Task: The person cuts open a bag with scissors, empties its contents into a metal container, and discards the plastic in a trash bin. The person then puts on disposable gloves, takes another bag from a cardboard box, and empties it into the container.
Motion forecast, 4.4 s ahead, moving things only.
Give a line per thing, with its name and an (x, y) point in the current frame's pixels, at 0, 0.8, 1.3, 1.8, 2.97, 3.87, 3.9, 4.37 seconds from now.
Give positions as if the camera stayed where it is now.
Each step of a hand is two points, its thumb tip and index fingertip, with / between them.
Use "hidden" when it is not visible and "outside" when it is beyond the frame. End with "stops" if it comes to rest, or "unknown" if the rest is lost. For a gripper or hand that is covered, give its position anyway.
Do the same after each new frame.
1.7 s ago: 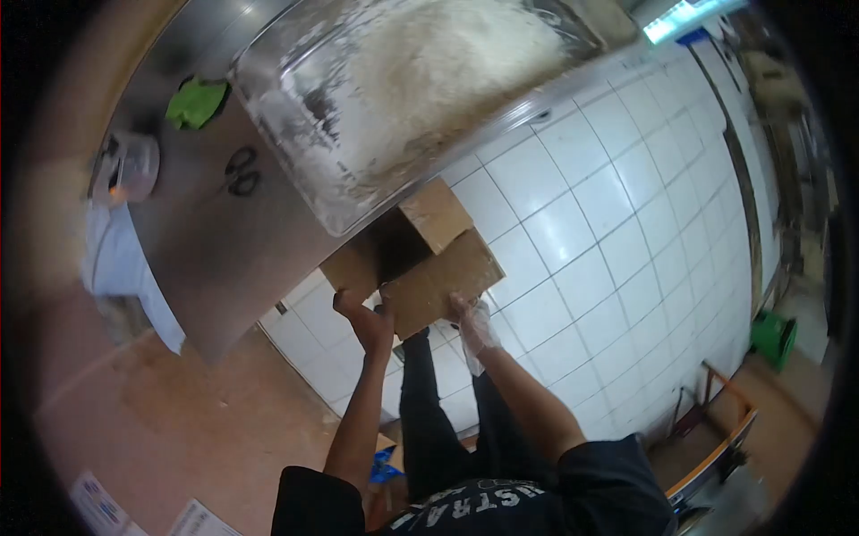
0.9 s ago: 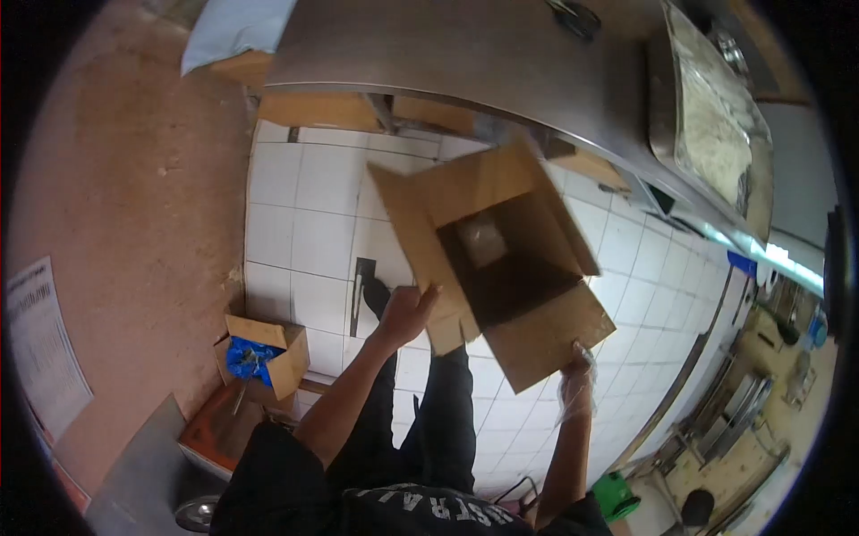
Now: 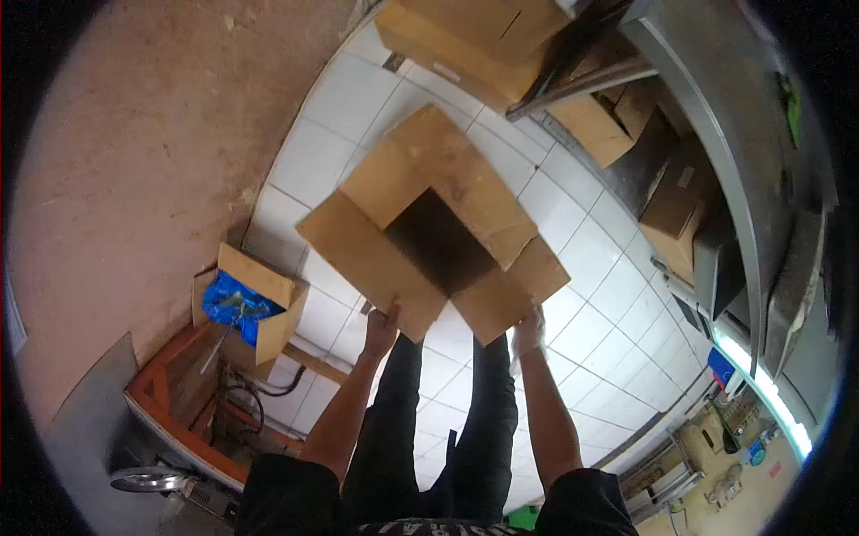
large open cardboard box: (434, 230) (448, 228) (449, 236) (423, 232) (421, 237) (420, 219) (418, 216) (436, 181)
clear plastic powder bag: hidden hidden hidden (440, 156) (440, 156) (440, 162) (437, 164) (430, 302)
left hand: (395, 301)/(388, 301) (398, 241)/(373, 244) (397, 238)/(380, 227) (307, 159)/(305, 145) (378, 153)/(377, 140) (429, 167)/(426, 167) (431, 172)/(427, 171) (407, 344)/(409, 329)
right hand: (529, 298)/(526, 295) (507, 205)/(530, 170) (511, 203)/(506, 183) (510, 206)/(508, 182) (505, 201)/(504, 183) (504, 200)/(511, 175) (504, 199)/(512, 173) (491, 305)/(492, 266)

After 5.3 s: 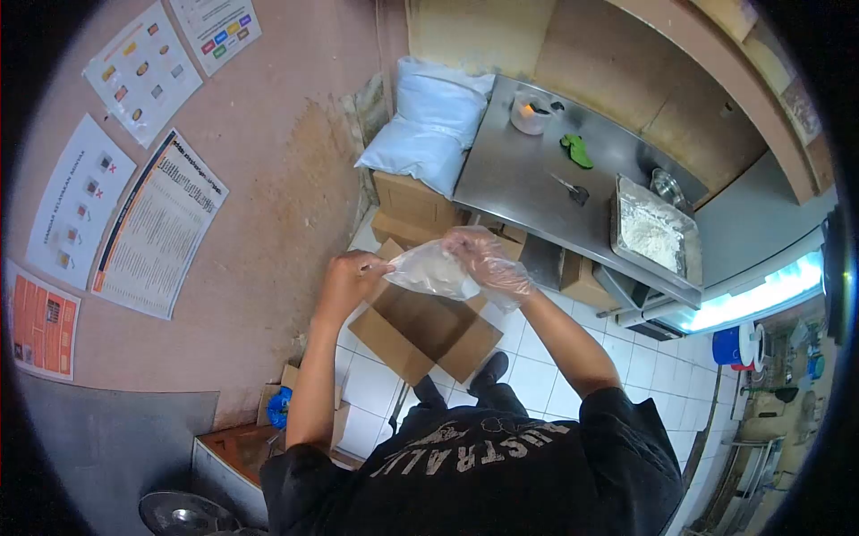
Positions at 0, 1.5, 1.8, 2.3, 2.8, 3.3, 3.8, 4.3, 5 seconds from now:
clear plastic powder bag: (432, 271) (433, 285) (423, 282) (394, 287) (409, 291) (520, 263) (573, 236) (586, 214) (582, 183)
left hand: (390, 270)/(385, 262) (411, 273)/(418, 255) (408, 260)/(418, 248) (368, 265)/(374, 253) (370, 249)/(344, 252) (469, 261)/(464, 258) (547, 232)/(546, 224) (573, 201)/(571, 201) (570, 180)/(571, 172)
right hand: (448, 248)/(446, 248) (445, 240)/(443, 246) (452, 251)/(450, 232) (424, 258)/(422, 249) (439, 228)/(432, 226) (550, 225)/(540, 227) (587, 212)/(578, 213) (576, 189)/(575, 187) (581, 205)/(579, 201)

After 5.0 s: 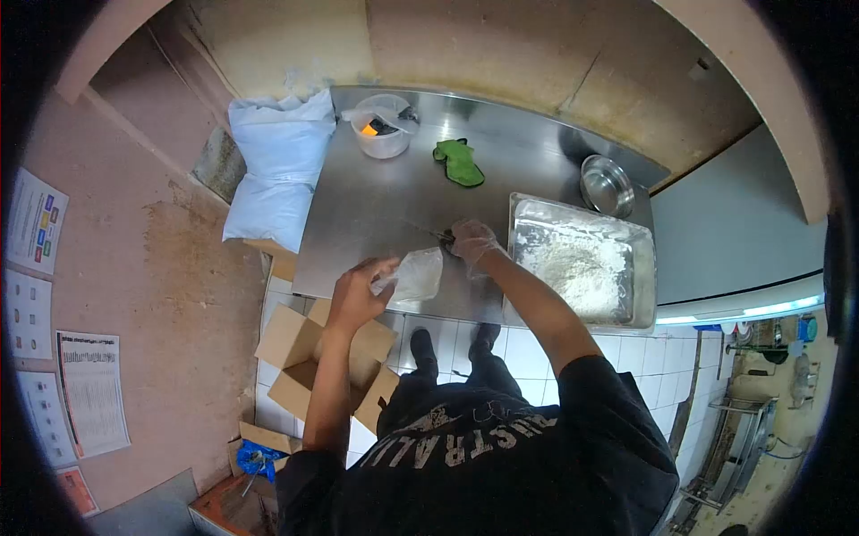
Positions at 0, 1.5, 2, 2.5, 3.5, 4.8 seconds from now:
clear plastic powder bag: (415, 276) (424, 280) (425, 279) (423, 284) (409, 286) (397, 291)
black-handled scissors: (442, 237) (458, 255) (447, 257) (438, 261) (412, 270) (440, 235)
narrow clear plastic strip: hidden hidden hidden hidden (399, 256) (282, 286)
left hand: (393, 279)/(396, 262) (430, 260)/(439, 253) (429, 256)/(438, 251) (426, 257)/(432, 251) (402, 247)/(407, 244) (250, 277)/(251, 274)
right hand: (464, 250)/(462, 242) (477, 274)/(475, 245) (463, 261)/(462, 241) (454, 269)/(451, 250) (433, 280)/(435, 252) (384, 287)/(389, 281)

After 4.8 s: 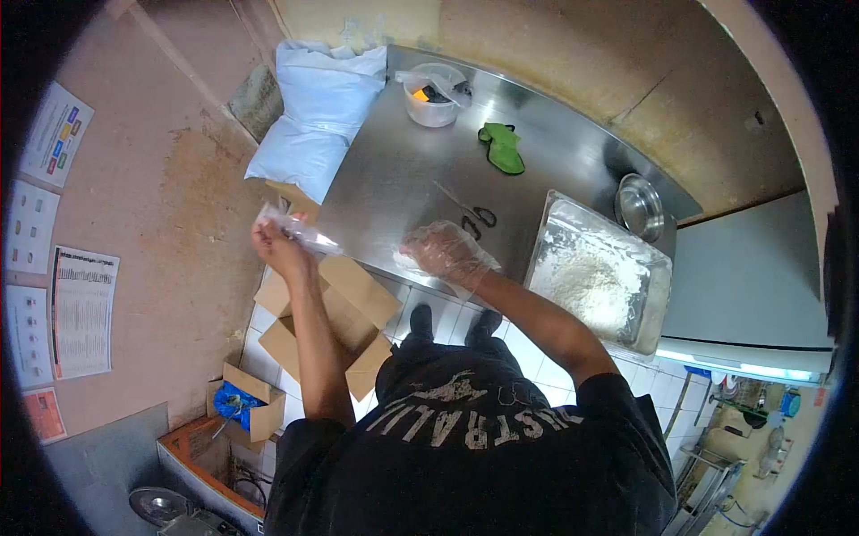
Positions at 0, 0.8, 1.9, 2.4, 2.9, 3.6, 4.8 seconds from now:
clear plastic powder bag: (419, 260) (519, 235) (649, 263) (656, 264) (660, 275) (681, 287) (684, 285)
left hand: (271, 216)/(273, 214) (468, 281)/(471, 236) (645, 279)/(652, 243) (660, 275)/(665, 245) (655, 286)/(655, 250) (678, 291)/(673, 260) (672, 276)/(674, 264)
right hand: (407, 253)/(413, 249) (550, 226)/(546, 207) (629, 280)/(650, 249) (646, 273)/(656, 258) (660, 280)/(672, 262) (700, 292)/(690, 274) (708, 297)/(703, 287)

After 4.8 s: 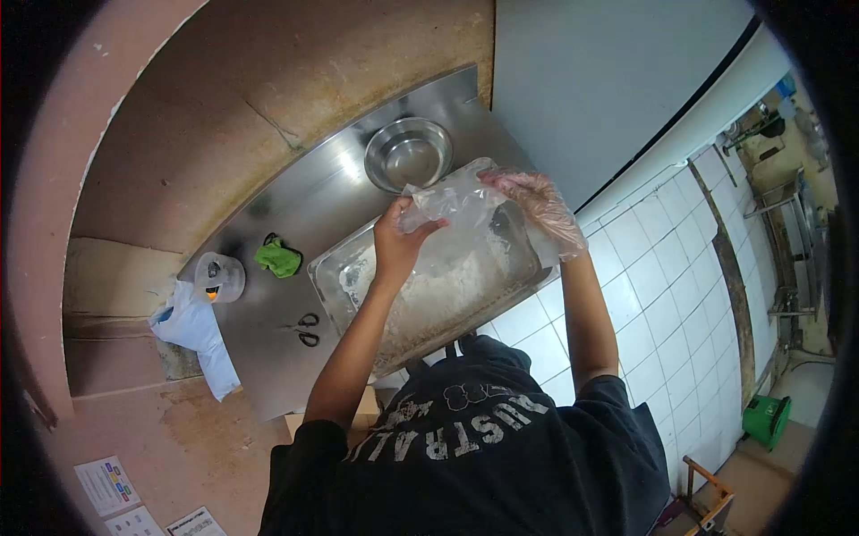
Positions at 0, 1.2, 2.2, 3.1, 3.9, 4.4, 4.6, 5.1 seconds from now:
clear plastic powder bag: (454, 214) (458, 222) (448, 215) (454, 221) (489, 204) (536, 187) (521, 212) (388, 384)
narrow clear plastic strip: hidden hidden hidden hidden (360, 244) (326, 369) (326, 422) (340, 473)
left hand: (437, 218)/(421, 209) (420, 227)/(410, 233) (423, 247)/(406, 244) (418, 259)/(401, 243) (369, 257)/(370, 236) (307, 370)/(304, 349) (311, 425)/(307, 411) (328, 481)/(334, 471)
right hand: (496, 188)/(485, 178) (516, 200)/(512, 195) (498, 186)/(488, 183) (454, 214)/(459, 203) (496, 188)/(507, 178) (578, 231)/(560, 221) (535, 287)/(523, 276) (366, 426)/(368, 422)

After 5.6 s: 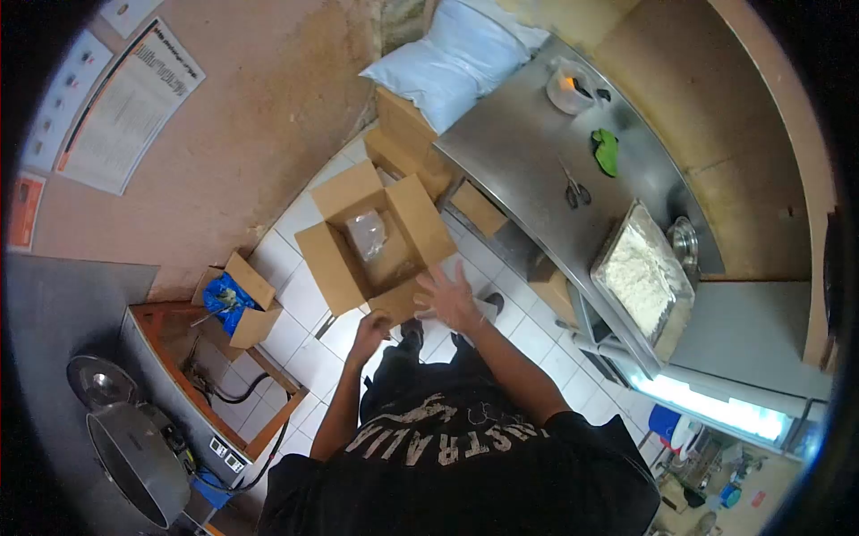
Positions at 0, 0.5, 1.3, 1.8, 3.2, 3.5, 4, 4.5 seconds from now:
clear disposable glove: hidden hidden (624, 87) (624, 87) (627, 75) (633, 71) (653, 59) (676, 138)
left hand: (391, 321)/(390, 322) (538, 302)/(530, 283) (616, 253)/(616, 250) (574, 80)/(577, 77) (593, 66)/(591, 66) (594, 59)/(596, 61) (606, 38)/(609, 34) (638, 138)/(642, 136)
right hand: (455, 266)/(426, 270) (575, 246)/(625, 219) (684, 264)/(674, 265) (691, 264)/(683, 263) (691, 258)/(683, 256) (689, 254)/(680, 253) (689, 238)/(681, 237) (690, 185)/(677, 180)

